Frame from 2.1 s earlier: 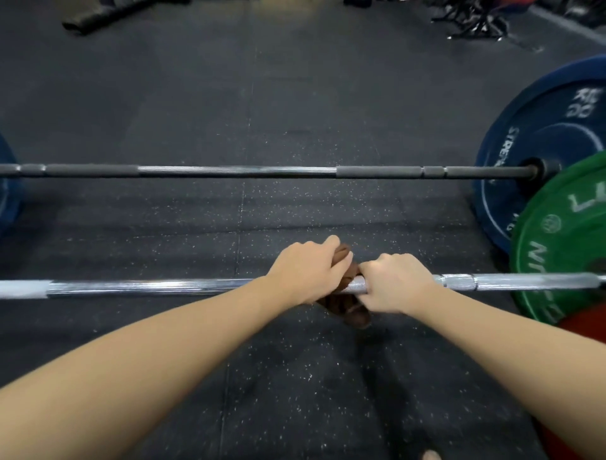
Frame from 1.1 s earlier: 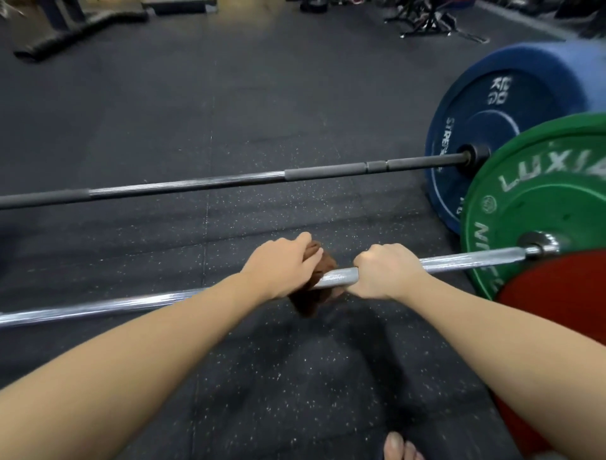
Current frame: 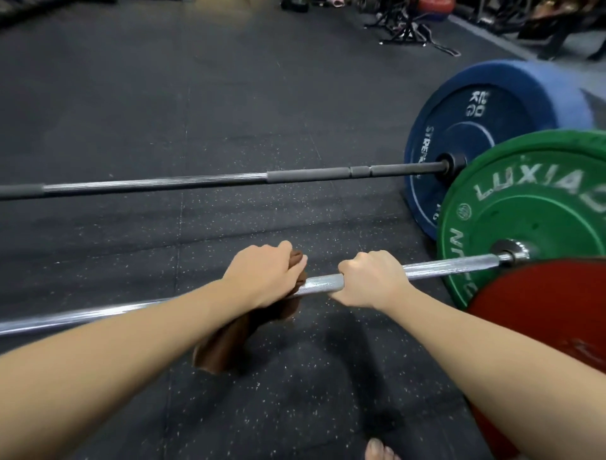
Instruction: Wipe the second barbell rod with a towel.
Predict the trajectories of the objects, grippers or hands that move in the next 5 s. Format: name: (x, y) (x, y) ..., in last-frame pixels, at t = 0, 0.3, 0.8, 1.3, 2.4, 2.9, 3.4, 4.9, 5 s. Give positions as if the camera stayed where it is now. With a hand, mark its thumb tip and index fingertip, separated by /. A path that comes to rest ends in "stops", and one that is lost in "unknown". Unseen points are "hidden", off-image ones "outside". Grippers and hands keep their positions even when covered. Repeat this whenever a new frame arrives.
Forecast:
brown towel: (254, 315) (315, 286) (290, 307) (307, 290) (340, 287) (353, 289) (364, 290) (367, 292) (379, 287)
left hand: (306, 255)/(283, 261) (326, 251)/(305, 260) (313, 237)/(299, 250) (290, 229)/(292, 241) (305, 244)/(285, 284) (306, 245)/(284, 283) stops
right hand: (327, 284)/(352, 280) (322, 286)/(349, 283) (289, 298)/(289, 248) (302, 277)/(303, 266) (314, 259)/(339, 271) (343, 263)/(351, 265) (340, 259)/(362, 268) (359, 263)/(376, 266) (368, 262)/(386, 264)

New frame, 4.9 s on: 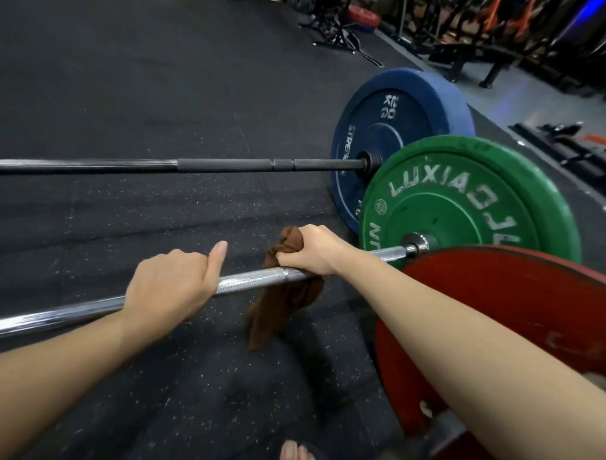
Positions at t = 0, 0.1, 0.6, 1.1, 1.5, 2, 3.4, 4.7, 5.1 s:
brown towel: (284, 287) (296, 281) (329, 276) (291, 284) (333, 277) (325, 275) (305, 282) (343, 280) (353, 256)
right hand: (276, 257)/(293, 260) (285, 256)/(303, 258) (316, 247)/(329, 252) (283, 251)/(298, 257) (327, 244)/(340, 249) (310, 241)/(325, 246) (306, 245)/(319, 247) (346, 232)/(367, 238) (366, 232)/(382, 235)

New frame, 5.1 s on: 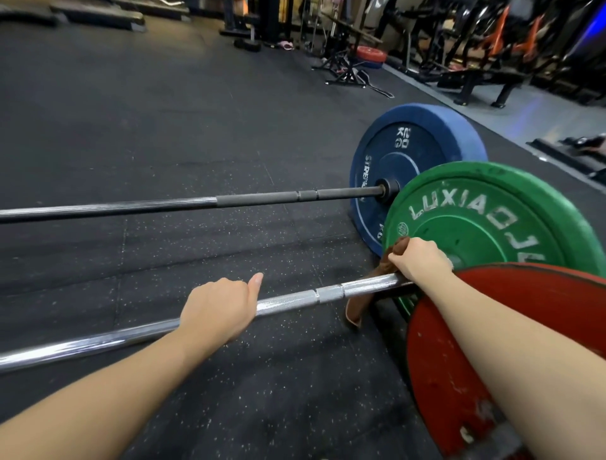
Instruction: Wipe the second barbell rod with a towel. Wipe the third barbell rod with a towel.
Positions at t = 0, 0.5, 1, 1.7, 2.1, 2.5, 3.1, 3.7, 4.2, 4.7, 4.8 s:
brown towel: (379, 278) (371, 281) (366, 253) (368, 294) (426, 288) (508, 301) outside (601, 282) (590, 273) (568, 231) (561, 231)
left hand: (256, 273)/(234, 311) (254, 274)/(233, 306) (256, 275)/(235, 299) (263, 275)/(237, 311) (318, 257)/(305, 295) (453, 150)/outside outside outside/(587, 202) outside/(548, 219) (605, 211)/(541, 223) outside/(541, 222)
right hand: (390, 255)/(406, 257) (367, 256)/(383, 258) (375, 207)/(372, 219) (359, 283)/(377, 287) (446, 221)/(440, 218) (555, 182)/(485, 192) outside outside (599, 262)/outside (561, 233)/(578, 230) (553, 235)/(569, 234)

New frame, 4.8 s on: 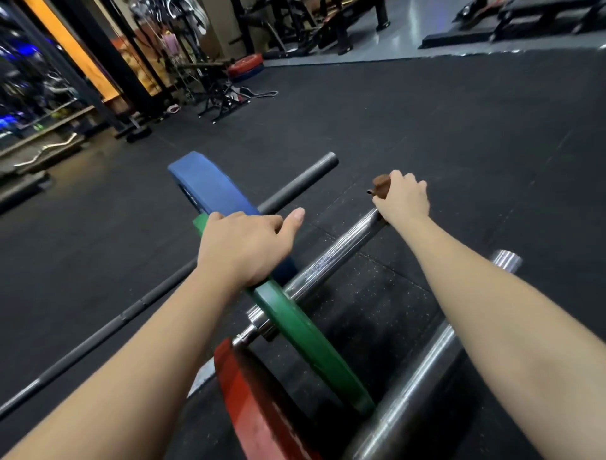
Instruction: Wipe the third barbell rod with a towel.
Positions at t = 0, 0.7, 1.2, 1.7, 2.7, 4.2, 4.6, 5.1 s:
brown towel: (382, 187) (385, 195) (368, 210) (358, 216) (346, 222) (327, 234) (300, 256) (290, 272)
left hand: (300, 210)/(278, 243) (299, 208)/(277, 248) (296, 206)/(273, 249) (288, 199)/(269, 243) stops
right hand: (375, 197)/(393, 184) (383, 204)/(390, 192) (367, 221)/(371, 205) (355, 229)/(363, 212) (339, 227)/(349, 220) (312, 239)/(325, 229) (286, 259)/(296, 253) (281, 279)/(285, 266)

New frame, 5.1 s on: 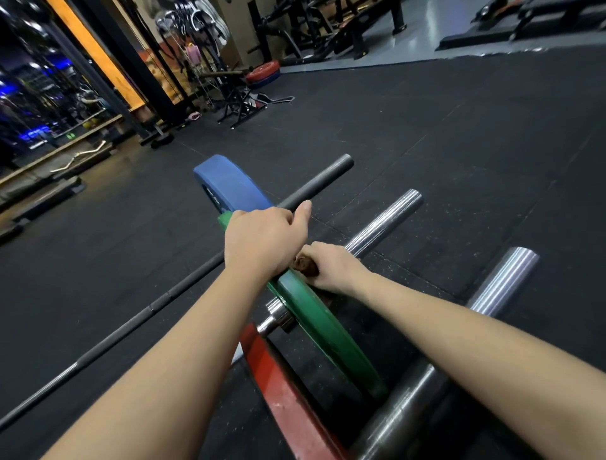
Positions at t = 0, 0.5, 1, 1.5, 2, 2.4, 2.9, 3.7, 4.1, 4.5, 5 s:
brown towel: (307, 267) (308, 275) (420, 207) (395, 225) (407, 220) (411, 214) (393, 230) (394, 228) (361, 261) (370, 256) (351, 269)
left hand: (304, 199)/(289, 241) (303, 198)/(286, 240) (303, 198)/(287, 233) (299, 196)/(285, 232) (307, 207)/(284, 243) (312, 210)/(287, 246) (308, 208)/(287, 242) (302, 205)/(282, 239) (296, 204)/(280, 238) (298, 206)/(282, 241) (293, 206)/(276, 239)
right hand: (299, 273)/(302, 262) (301, 286)/(299, 270) (429, 185)/(435, 188) (390, 216)/(399, 214) (400, 210)/(411, 205) (404, 208)/(414, 202) (389, 220)/(400, 216) (384, 223)/(402, 221) (352, 250)/(373, 247) (362, 241)/(382, 242) (342, 260)/(354, 256)

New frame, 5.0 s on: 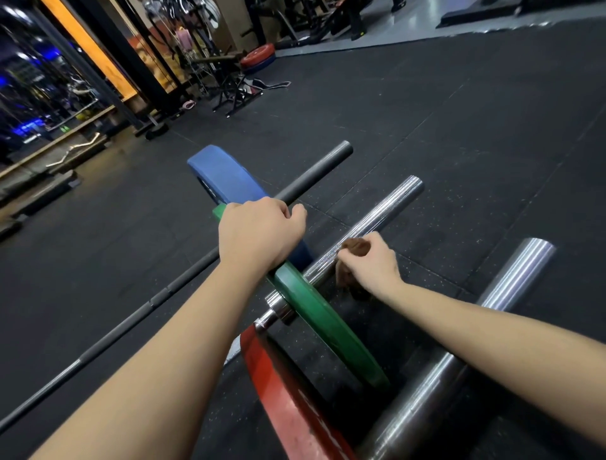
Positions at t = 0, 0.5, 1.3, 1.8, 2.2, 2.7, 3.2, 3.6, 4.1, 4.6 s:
brown towel: (351, 261) (322, 278) (383, 167) (379, 183) (369, 225) (365, 222) (355, 230) (332, 254) (343, 243) (313, 269)
left hand: (289, 198)/(273, 233) (290, 200)/(274, 233) (295, 193)/(276, 231) (306, 199)/(283, 232) (301, 199)/(281, 233) (302, 198)/(281, 232) (297, 201)/(283, 233) (295, 200)/(285, 232) (293, 194)/(282, 226) (293, 194)/(286, 231)
right hand: (342, 251)/(355, 247) (312, 290)/(324, 274) (379, 182)/(388, 172) (377, 190)/(387, 182) (340, 207)/(359, 211) (322, 213)/(355, 208) (312, 209)/(342, 213) (306, 233)/(319, 240) (322, 215)/(336, 223) (288, 246)/(305, 255)

